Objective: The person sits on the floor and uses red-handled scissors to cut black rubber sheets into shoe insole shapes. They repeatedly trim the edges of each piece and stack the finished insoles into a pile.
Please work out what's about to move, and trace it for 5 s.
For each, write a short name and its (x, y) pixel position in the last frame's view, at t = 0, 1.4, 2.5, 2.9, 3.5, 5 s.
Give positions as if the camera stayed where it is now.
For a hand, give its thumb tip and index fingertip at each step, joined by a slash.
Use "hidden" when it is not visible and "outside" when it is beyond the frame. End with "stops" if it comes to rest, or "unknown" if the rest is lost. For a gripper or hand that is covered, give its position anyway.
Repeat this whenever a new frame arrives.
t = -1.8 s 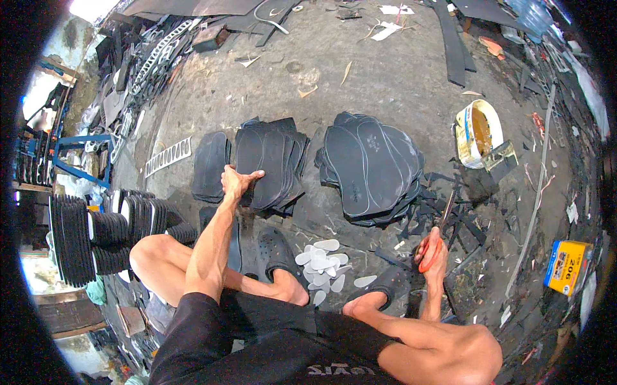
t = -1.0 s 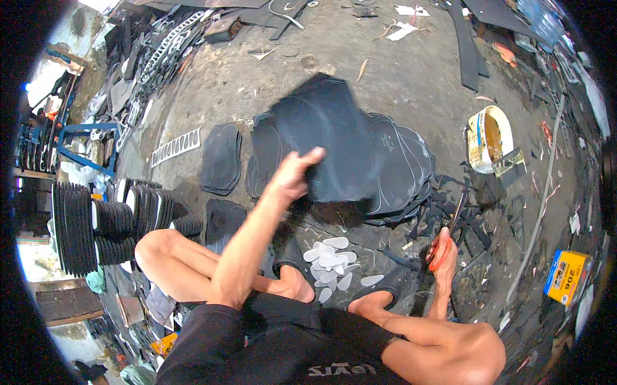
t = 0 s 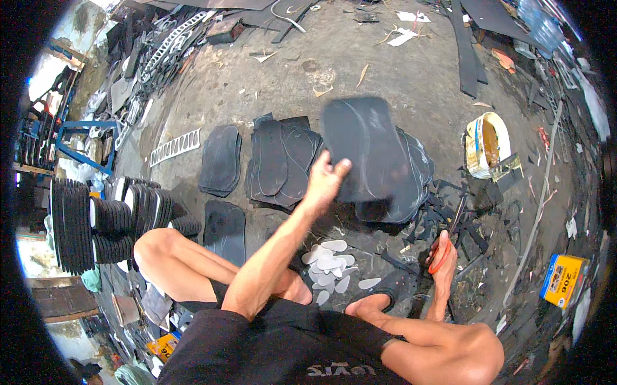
red-handled scissors: (447, 241) (447, 243) (413, 253) (423, 260) (422, 266) (451, 261)
black rubber sheet with insole outlines: (364, 149) (404, 163) stops
narrow black rubber insole piece: (270, 157) (257, 155) (407, 191) (416, 205) (416, 229) (407, 215)
left hand: (342, 161)/(332, 149) (264, 168)/(242, 164) (405, 192)/(402, 184) (416, 210)/(413, 200) (426, 209)/(424, 196) (407, 173)/(400, 177)
right hand: (444, 234)/(435, 250) (446, 236)/(433, 249) (410, 244)/(400, 253) (425, 247)/(412, 261) (426, 253)/(410, 266) (449, 263)/(435, 278)

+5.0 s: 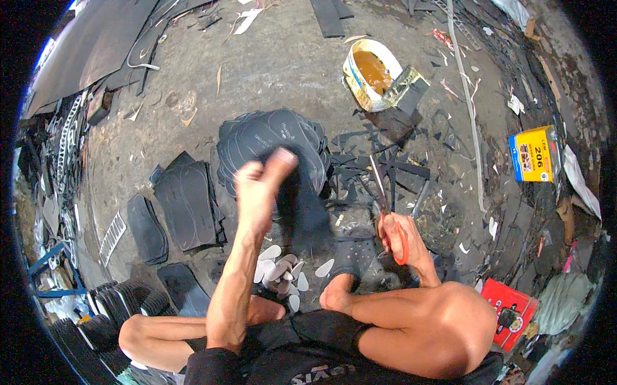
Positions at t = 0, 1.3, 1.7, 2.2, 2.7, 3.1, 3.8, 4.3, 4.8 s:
red-handled scissors: (389, 214) (356, 211) (355, 212) (374, 206) (342, 219) (373, 201) (338, 185) (329, 161) (391, 200)
narrow black rubber insole piece: (303, 200) (301, 205) (311, 219) (268, 173) (263, 168) (271, 160) (259, 165) stops
black rubber sheet with insole outlines: (187, 205) (187, 205) (187, 205) (187, 205) (187, 205) (187, 205) (187, 205) (179, 209) (172, 215)
left hand: (280, 159)/(280, 164) (298, 174)/(298, 172) (319, 187)/(319, 187) (241, 157)/(245, 158) (309, 189)/(290, 173) (308, 180)/(292, 166) (197, 209)/(170, 218) (198, 209)/(170, 212) (183, 207)/(170, 206)
right hand: (385, 218)/(383, 237) (350, 223)/(345, 227) (348, 216)/(355, 228) (370, 211)/(370, 226) (329, 217)/(338, 221) (364, 204)/(364, 222) (330, 184)/(344, 177) (334, 160)/(340, 142) (389, 199)/(383, 204)

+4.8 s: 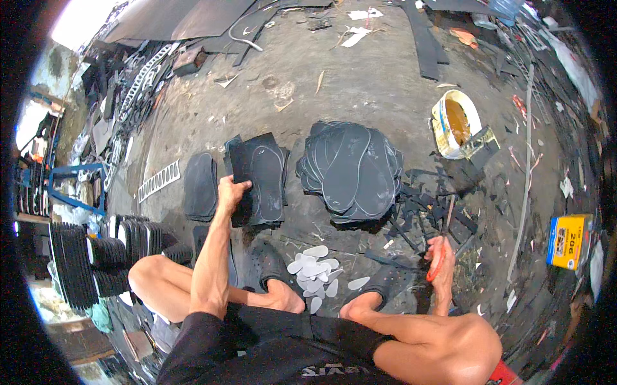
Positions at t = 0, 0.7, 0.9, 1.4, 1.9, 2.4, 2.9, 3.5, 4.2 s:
red-handled scissors: (443, 241) (428, 239) (426, 242) (434, 248) (444, 233) (436, 233) (436, 233) (441, 235) (428, 239)
black rubber sheet with insole outlines: (256, 181) (386, 224) (373, 222) (374, 251) (375, 260) (379, 172) (383, 182) (388, 183) (360, 181)
left hand: (254, 180)/(241, 175) (361, 221)/(356, 215) (353, 224)/(345, 211) (365, 242)/(365, 235) (372, 250)/(368, 242) (378, 201)/(375, 190) (383, 211)/(379, 206) (384, 207)/(378, 201) (384, 202)/(372, 193)
right hand: (442, 239)/(434, 243) (423, 233)/(424, 240) (419, 240)/(423, 255) (432, 252)/(430, 256) (442, 240)/(449, 252) (433, 229)/(429, 238) (437, 227)/(425, 245) (440, 233)/(425, 252) (427, 237)/(411, 252)

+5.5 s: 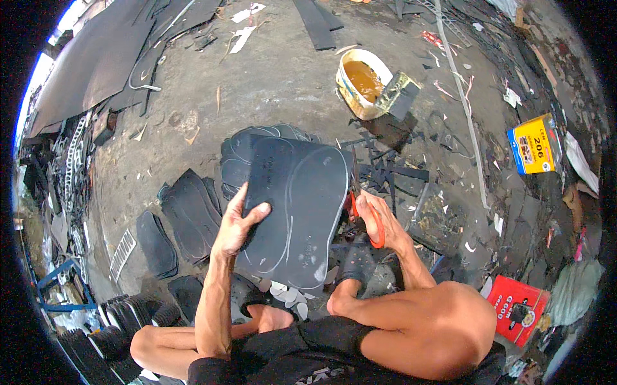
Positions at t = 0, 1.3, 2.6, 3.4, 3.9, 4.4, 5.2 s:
red-handled scissors: (361, 200) (378, 204) (384, 201) (362, 216) (370, 207) (376, 211) (371, 200)
black rubber sheet with insole outlines: (294, 210) (279, 173) (282, 175) (287, 184) (262, 168) stops
black rubber sheet with insole outlines: (191, 214) (191, 214) (191, 214) (191, 214) (191, 214) (193, 215) (303, 212)
left hand: (267, 207)/(257, 179) (286, 203)/(282, 193) (296, 200)/(291, 217) (314, 205)/(314, 212) (258, 203)/(243, 195) (199, 228)/(173, 242) (281, 213)/(279, 195)
right hand: (359, 197)/(353, 209) (377, 205)/(374, 215) (382, 199)/(376, 222) (360, 205)/(355, 233) (371, 203)/(361, 224) (372, 205)/(365, 225) (368, 199)/(363, 207)

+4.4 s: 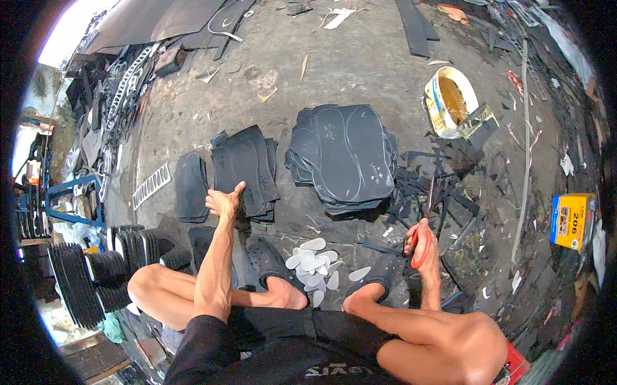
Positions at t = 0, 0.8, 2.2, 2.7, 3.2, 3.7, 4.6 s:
red-handled scissors: (424, 226) (430, 214) (434, 223) (458, 207) (437, 210) (407, 224) (419, 222)
black rubber sheet with insole outlines: (241, 171) (382, 205) (375, 242) (377, 152) (391, 160) (367, 155) (375, 161)
left hand: (241, 185)/(209, 191) (345, 198)/(346, 180) (354, 225)/(359, 216) (346, 175)/(342, 159) (361, 189)/(354, 190) (367, 179)/(363, 179) (243, 174)/(209, 181)
right hand: (424, 219)/(409, 236) (430, 213)/(419, 218) (429, 229)/(445, 238) (456, 208)/(440, 220) (436, 203)/(430, 224) (405, 218)/(390, 221) (418, 218)/(404, 233)

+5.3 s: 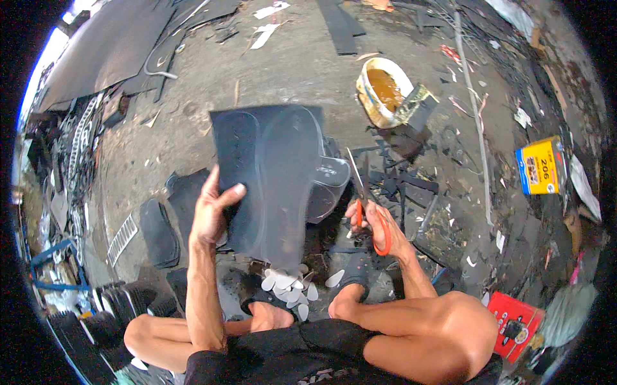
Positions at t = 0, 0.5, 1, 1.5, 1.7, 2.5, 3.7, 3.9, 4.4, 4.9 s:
red-handled scissors: (367, 204) (388, 200) (393, 220) (388, 223) (398, 204) (393, 197) (348, 162) (389, 173) (402, 203) (379, 207)
black rubber sheet with insole outlines: (270, 183) (314, 207) (316, 258) (313, 258) (294, 232) (294, 173) (292, 175) (293, 175) (300, 168) (300, 168)
black rubber sheet with insole outlines: (191, 207) (191, 207) (191, 207) (191, 207) (191, 207) (191, 207) (191, 207) (191, 207) (191, 207) (158, 207)
left hand: (240, 187)/(231, 157) (294, 210)/(289, 178) (303, 245)/(318, 222) (300, 243)/(319, 227) (292, 218)/(298, 201) (300, 194)/(299, 196) (289, 196)/(286, 195) (296, 196)/(288, 191) (216, 211)/(186, 222) (172, 193)/(169, 190)
right hand: (371, 204)/(354, 215) (385, 199)/(390, 218) (383, 228)/(398, 223) (383, 229)/(399, 234) (405, 208)/(411, 223) (389, 198)/(384, 220) (348, 172)/(365, 158) (386, 176)/(399, 170) (392, 201)/(406, 206) (380, 207)/(363, 214)

